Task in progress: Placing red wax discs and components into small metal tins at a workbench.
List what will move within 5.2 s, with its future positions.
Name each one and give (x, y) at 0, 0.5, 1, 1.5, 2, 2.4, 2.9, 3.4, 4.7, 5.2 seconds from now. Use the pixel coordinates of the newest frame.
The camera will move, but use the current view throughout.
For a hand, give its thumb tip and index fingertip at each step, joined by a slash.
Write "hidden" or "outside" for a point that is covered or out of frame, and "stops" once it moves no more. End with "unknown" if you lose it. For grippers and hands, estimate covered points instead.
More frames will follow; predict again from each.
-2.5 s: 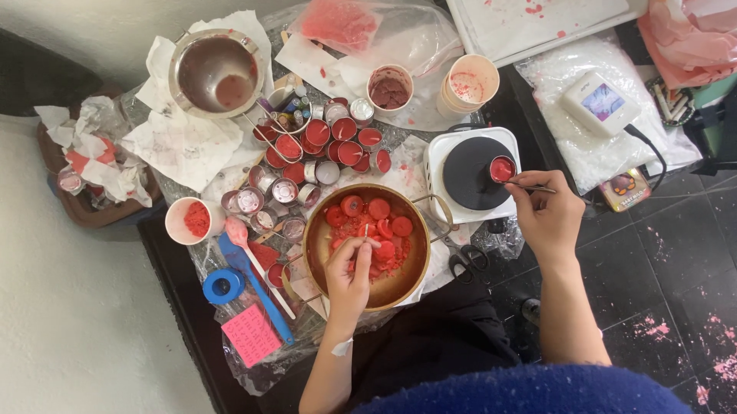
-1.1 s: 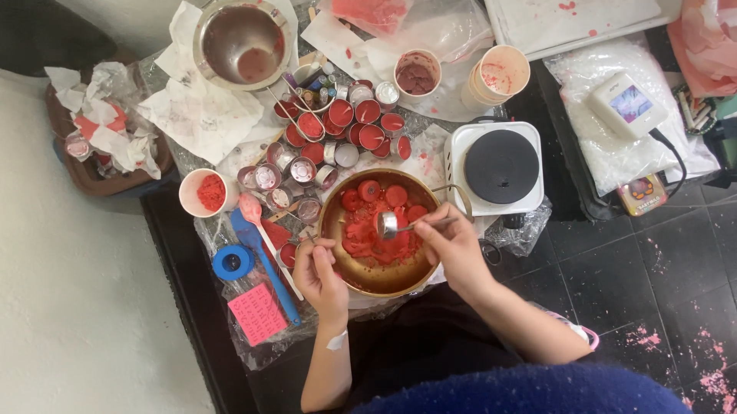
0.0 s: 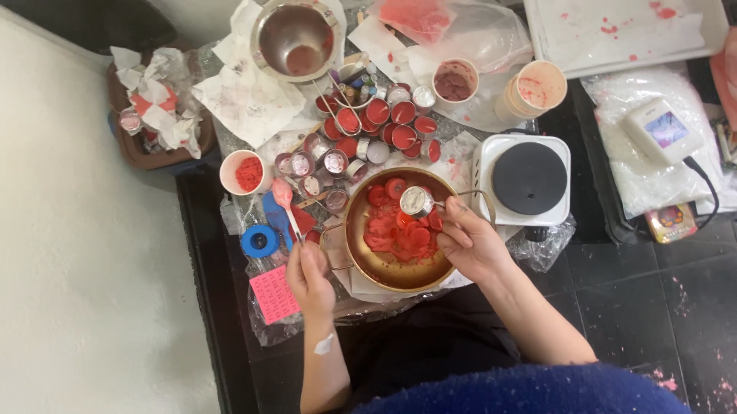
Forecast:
small metal tealight tin: (416, 201) (388, 209) (317, 213) (323, 213) (329, 214) stops
stained white paper towel: (248, 106) (248, 106) (248, 106) (248, 106) (248, 106) (248, 103) (227, 105) (199, 129) (500, 243) (547, 230)
metal tweezers: (444, 205) (420, 220) hidden hidden hidden hidden (307, 96) (308, 98) hidden hidden
thin metal pick: (299, 237) (272, 236) (280, 236) (280, 235) (196, 119) (209, 94) (160, 99) hidden hidden hidden
left hand: (307, 246)/(319, 258) (280, 244)/(286, 259) (286, 244)/(294, 255) (287, 242)/(291, 255) (233, 139)/(211, 139) (239, 120)/(219, 117) (193, 117)/(181, 120) (158, 137)/(149, 139) (491, 247)/(481, 231) (479, 237)/(457, 232)
right hand: (455, 200)/(455, 206) (409, 222)/(418, 217) (319, 229)/(321, 217) (331, 212)/(333, 196) (308, 150)/(302, 147) (282, 107)/(275, 100) (293, 93)/(284, 92) (292, 93)/(287, 91) (515, 253)/(546, 256) (569, 224)/(599, 233)

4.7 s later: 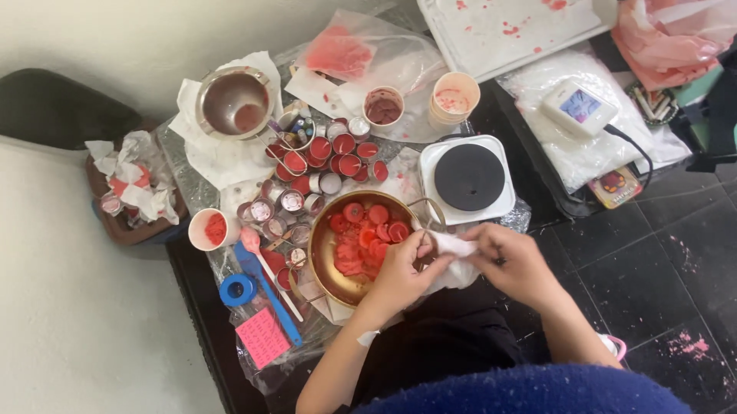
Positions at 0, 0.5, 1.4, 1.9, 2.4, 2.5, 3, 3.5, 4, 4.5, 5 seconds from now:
stained white paper towel: (454, 251) (496, 229) (480, 171) (459, 193) (486, 169) (486, 173) (500, 165) (431, 194) (165, 200) (194, 183) (211, 176)
steel melting bowl: (236, 102) (236, 102) (236, 102) (236, 102) (236, 102) (236, 102) (236, 102) (236, 102) (236, 102) (233, 116) (213, 123)
thin metal pick: hidden hidden (404, 229) (397, 229) (392, 230) (392, 231) (382, 230) (359, 236) (243, 197) (165, 170) (170, 143)
left hand: (445, 256)/(434, 243) (430, 249)/(409, 248) (434, 247)/(420, 240) (427, 245)/(420, 228) (422, 246)/(415, 229) (422, 247)/(414, 232) (413, 245)/(406, 230) (390, 243)/(375, 242) (187, 213)/(171, 217) (197, 182)/(187, 187) (201, 158)/(185, 160)
right hand: (473, 256)/(499, 254) (512, 218)/(539, 221) (487, 190)/(488, 185) (485, 201)/(493, 200) (495, 186)/(504, 196) (490, 193)/(490, 192) (509, 173)/(530, 192) (449, 211)/(465, 210) (264, 201)/(253, 179) (253, 150)/(242, 141) (240, 152)/(230, 147)

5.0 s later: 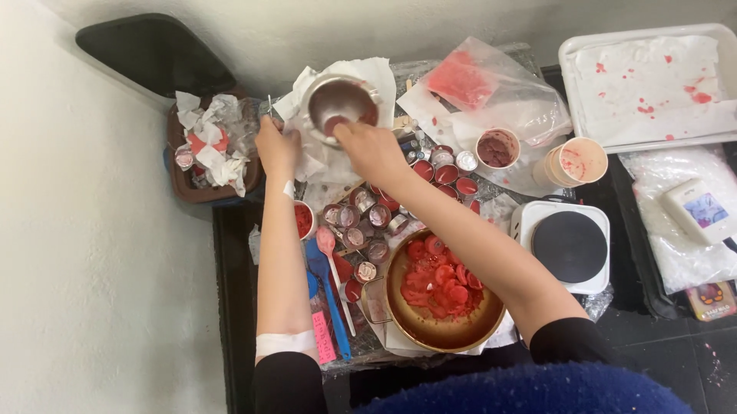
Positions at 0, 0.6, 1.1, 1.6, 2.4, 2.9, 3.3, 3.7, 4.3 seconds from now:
red tealight in metal tin: (352, 290) (352, 290) (352, 290) (352, 290) (352, 290) (352, 290) (352, 290) (357, 284) (418, 296)
stained white paper towel: (320, 161) (322, 178) stops
metal tweezers: hidden hidden (494, 274) hidden hidden (491, 274) (491, 290) (476, 300) hidden
thin metal pick: (271, 107) (340, 180) (425, 271) (425, 279) (423, 281) hidden hidden hidden hidden
left hand: (294, 131)/(279, 128) (290, 156)/(300, 170) (420, 289)/(420, 279) (419, 290)/(416, 285) (421, 285)/(418, 282) (419, 295)/(414, 298) (353, 306)/(341, 284) (365, 301)/(347, 280) (421, 315)/(397, 303)
right hand: (351, 144)/(345, 136) (350, 193)/(362, 178) (510, 266)/(500, 267) (510, 286)/(513, 283) (519, 291)/(518, 286) (511, 267)/(504, 264) (500, 274)/(496, 276) (486, 283)/(482, 289) (452, 305)/(457, 298)

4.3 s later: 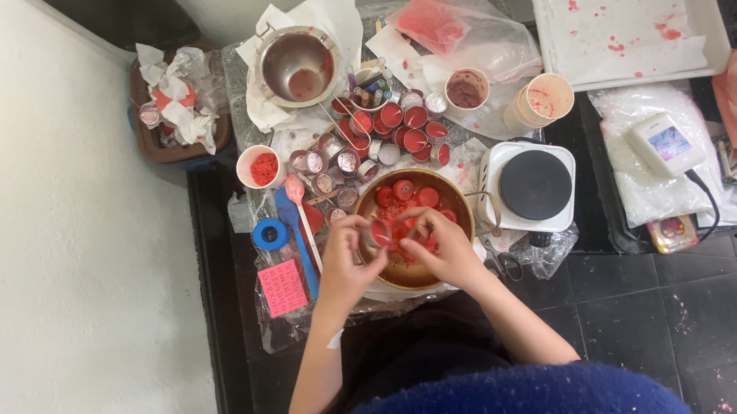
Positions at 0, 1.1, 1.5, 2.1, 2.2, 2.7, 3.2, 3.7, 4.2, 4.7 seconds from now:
red tealight in metal tin: (379, 233) (319, 223) stops
red tealight in metal tin: (360, 122) (360, 124) (376, 130) (412, 200) (413, 203) (414, 204) (400, 206) (396, 209) (397, 199) (378, 212)
thin metal pick: hidden hidden hidden hidden hidden (398, 207) hidden hidden hidden (408, 220)
left hand: (380, 248)/(356, 237) (321, 234)/(304, 213) (323, 233)/(305, 209) (391, 226)/(393, 209) (392, 223)/(393, 208) (393, 219)/(394, 204) (403, 215)/(390, 191) (399, 220)/(391, 196) (396, 212)/(392, 190) (387, 223)/(386, 205)
right hand: (410, 239)/(416, 233) (375, 130)/(353, 109) (379, 146)/(379, 118) (431, 195)/(397, 189) (430, 195)/(396, 190) (427, 196)/(395, 192) (418, 201)/(398, 204) (400, 218)/(399, 202) (401, 214)/(402, 209) (422, 223)/(419, 216)

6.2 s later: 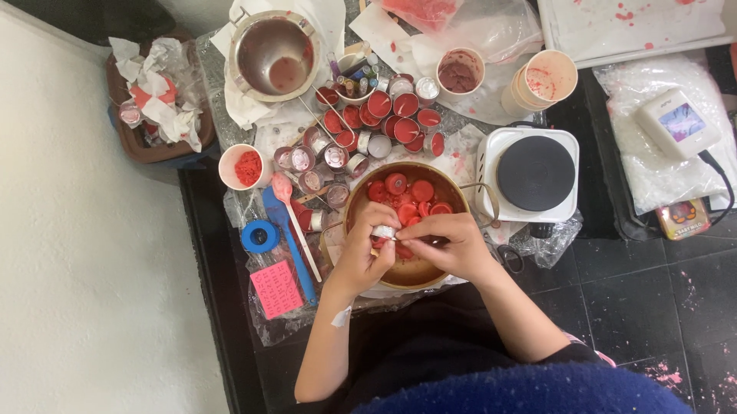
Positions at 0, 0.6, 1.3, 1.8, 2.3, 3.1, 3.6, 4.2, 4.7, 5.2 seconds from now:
red tealight in metal tin: (383, 233) (387, 233) (389, 235) (393, 241) (394, 240) (403, 236) (390, 230) (387, 215) (402, 229) (408, 236)
left hand: (391, 242)/(392, 223) (398, 241)/(395, 222) (398, 242)/(398, 224) (402, 248)/(401, 228) (404, 252)/(404, 231) (414, 250)/(412, 227) (399, 238)/(397, 220) (389, 226)/(391, 201) (411, 244)/(403, 214) (418, 256)/(406, 216)
right hand: (408, 243)/(403, 235) (408, 242)/(407, 234) (416, 244)/(411, 236) (414, 248)/(411, 240) (417, 250)/(415, 243) (419, 244)/(419, 235) (439, 227)/(425, 207) (436, 232)/(425, 211) (420, 242)/(423, 234) (430, 236)/(429, 228)

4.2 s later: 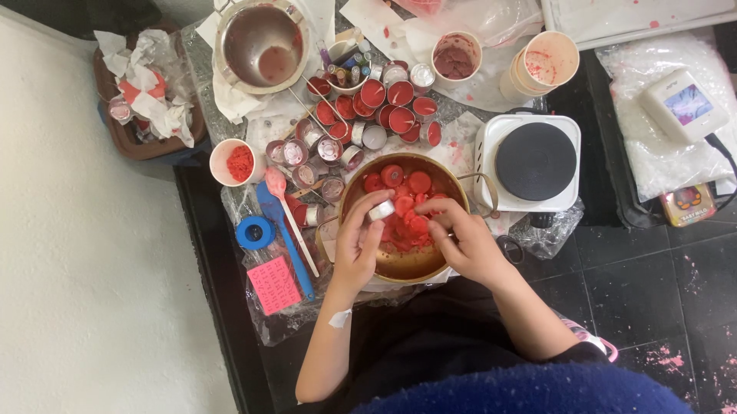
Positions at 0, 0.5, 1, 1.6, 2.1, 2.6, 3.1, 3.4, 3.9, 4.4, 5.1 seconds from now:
red tealight in metal tin: (381, 210) (396, 225) (402, 231) (399, 230) (389, 228) (389, 228) (396, 232) (391, 228) stops
left hand: (383, 222)/(385, 196) (406, 239)/(397, 209) (414, 251)/(400, 211) (412, 252)/(396, 214) (408, 236)/(382, 217) (410, 236)/(383, 221) (415, 239)/(389, 228) (410, 236)/(387, 221) (399, 236)/(382, 225) (404, 239)/(388, 227) (398, 237)/(380, 221)
right hand: (431, 226)/(420, 205) (415, 237)/(418, 228) (425, 230)/(425, 221) (421, 240)/(419, 234) (421, 236)/(418, 227) (418, 235)/(414, 224) stops

